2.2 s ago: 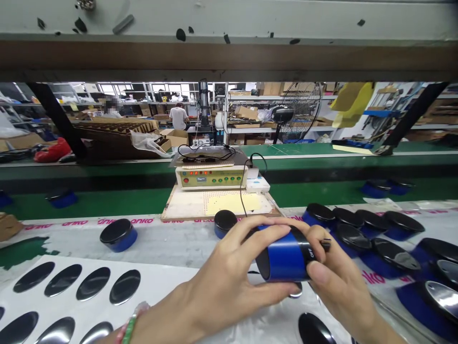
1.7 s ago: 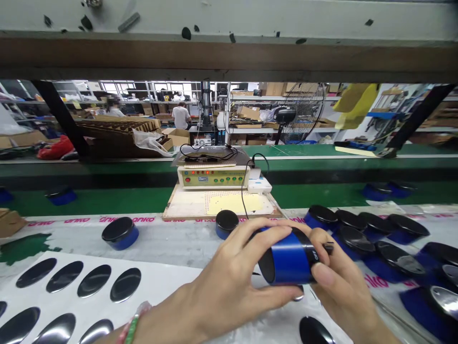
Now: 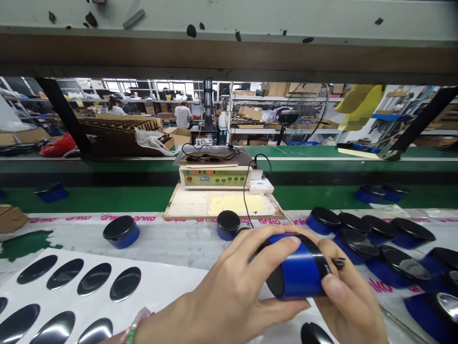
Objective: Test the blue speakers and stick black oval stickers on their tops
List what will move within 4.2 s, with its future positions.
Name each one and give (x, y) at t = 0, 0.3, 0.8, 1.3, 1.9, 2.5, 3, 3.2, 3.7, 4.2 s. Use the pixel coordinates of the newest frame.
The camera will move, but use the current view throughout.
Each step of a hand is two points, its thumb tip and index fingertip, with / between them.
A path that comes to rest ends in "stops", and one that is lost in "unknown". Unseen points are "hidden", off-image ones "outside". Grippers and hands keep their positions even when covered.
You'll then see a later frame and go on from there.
blue speaker with black top: (298, 268) (298, 267) (297, 267) (313, 217) (263, 238) (261, 231) (259, 226) stops
blue speaker with black top: hidden hidden hidden (247, 243) (244, 224) (268, 256) (274, 269) (277, 270) (275, 268) (274, 265)
black test cable with plug: (339, 263) (336, 260) (338, 256) (367, 236) (274, 244) (307, 248) (316, 261) (315, 261) (310, 259) (310, 261)
left hand: (309, 308)/(301, 242) (308, 302)/(302, 239) (305, 297)/(301, 244) (266, 268)/(254, 206) (258, 238)/(244, 206) (284, 284)/(280, 230) (278, 290)/(285, 242) (280, 292)/(282, 244) (280, 290)/(283, 244) (274, 283)/(275, 238)
right hand: (321, 269)/(318, 277) (319, 264)/(314, 270) (321, 261)/(329, 277) (318, 232)/(354, 249) (265, 246)/(272, 254) (279, 260)/(301, 267) (286, 265)/(306, 281) (288, 266)/(304, 280) (289, 268)/(298, 276) (289, 264)/(296, 277)

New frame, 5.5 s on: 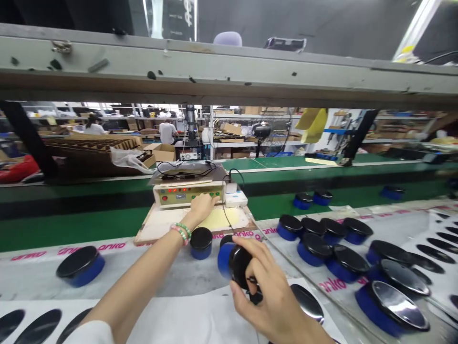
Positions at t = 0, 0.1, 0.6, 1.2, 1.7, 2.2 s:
blue speaker with black top: (235, 264) (237, 264) (234, 267) (235, 268) (232, 269) (230, 273)
right hand: (242, 280)/(255, 293) (243, 281)/(255, 292) (243, 281)/(256, 299) (243, 282)/(257, 298) (241, 284)/(253, 299) (238, 285)/(250, 301)

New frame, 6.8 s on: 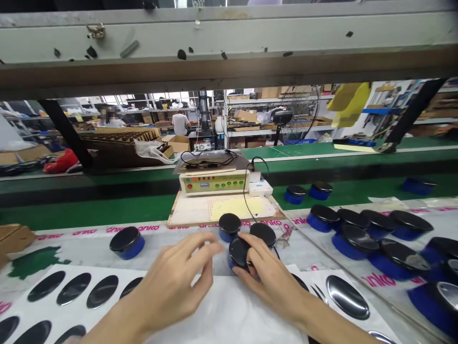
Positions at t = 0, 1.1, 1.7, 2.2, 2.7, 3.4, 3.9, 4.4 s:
blue speaker with black top: (263, 237) (258, 244) (242, 248) (241, 249) hidden hidden hidden (248, 259)
blue speaker with black top: (240, 254) (214, 249) stops
blue speaker with black top: (321, 190) (321, 190) (321, 190) (321, 190) (317, 191) (430, 282) (431, 283) (448, 275)
black test cable with plug: (252, 265) (269, 239) (262, 245) (262, 231) (271, 234) hidden hidden hidden
left hand: (211, 269)/(227, 249) (218, 258)/(225, 223) (227, 238)/(229, 212) (285, 205)/(282, 193) (310, 195)/(307, 187) (406, 306)/(443, 283) (441, 311)/(442, 270) (316, 232)/(311, 218)
right hand: (240, 267)/(251, 278) (257, 255)/(270, 248) (249, 253)/(254, 245) (258, 239)/(258, 240) (250, 249)/(252, 245) (249, 246)/(246, 233) unknown

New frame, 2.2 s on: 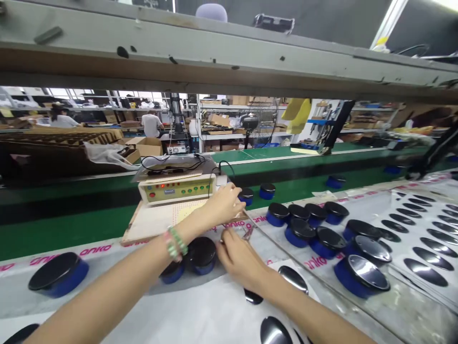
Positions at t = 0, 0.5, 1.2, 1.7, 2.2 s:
blue speaker with black top: (203, 256) hidden hidden hidden (209, 265)
blue speaker with black top: (267, 191) (273, 190) (339, 259) (343, 258) (345, 253)
black test cable with plug: (224, 234) (234, 235) hidden hidden hidden
left hand: (244, 207)/(242, 195) (269, 194)/(266, 187) (328, 281)/(350, 257) (350, 279)/(351, 246) (261, 231)/(261, 217)
right hand: (220, 242)/(220, 244) (213, 254)/(216, 250) (212, 251)/(211, 238) unknown

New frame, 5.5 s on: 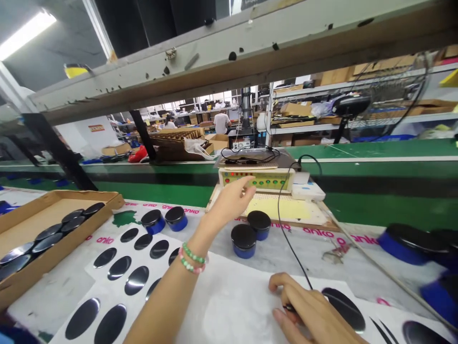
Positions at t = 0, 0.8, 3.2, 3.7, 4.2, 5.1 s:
blue speaker with black top: (244, 241) (254, 253) (250, 249) stops
black test cable with plug: hidden (275, 281) (274, 278) (285, 277) (272, 273) (301, 244)
left hand: (254, 189)/(255, 179) (252, 273)/(249, 234) unknown

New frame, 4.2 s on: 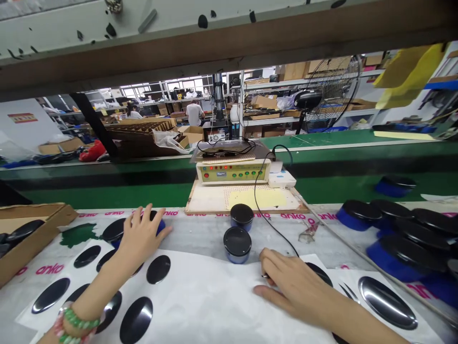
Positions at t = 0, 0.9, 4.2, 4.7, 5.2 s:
blue speaker with black top: (237, 245) (237, 245) hidden (257, 238) (258, 238)
black test cable with plug: (267, 277) (289, 236) (231, 292) stops
white sheet of black oval stickers: (143, 291) (143, 291) (108, 321) (121, 329) (115, 325)
left hand: (167, 222)/(164, 210) (218, 206)/(216, 188) outside/(194, 299) outside/(200, 318) unknown
right hand: (256, 286)/(269, 282) (284, 234)/(292, 242) unknown

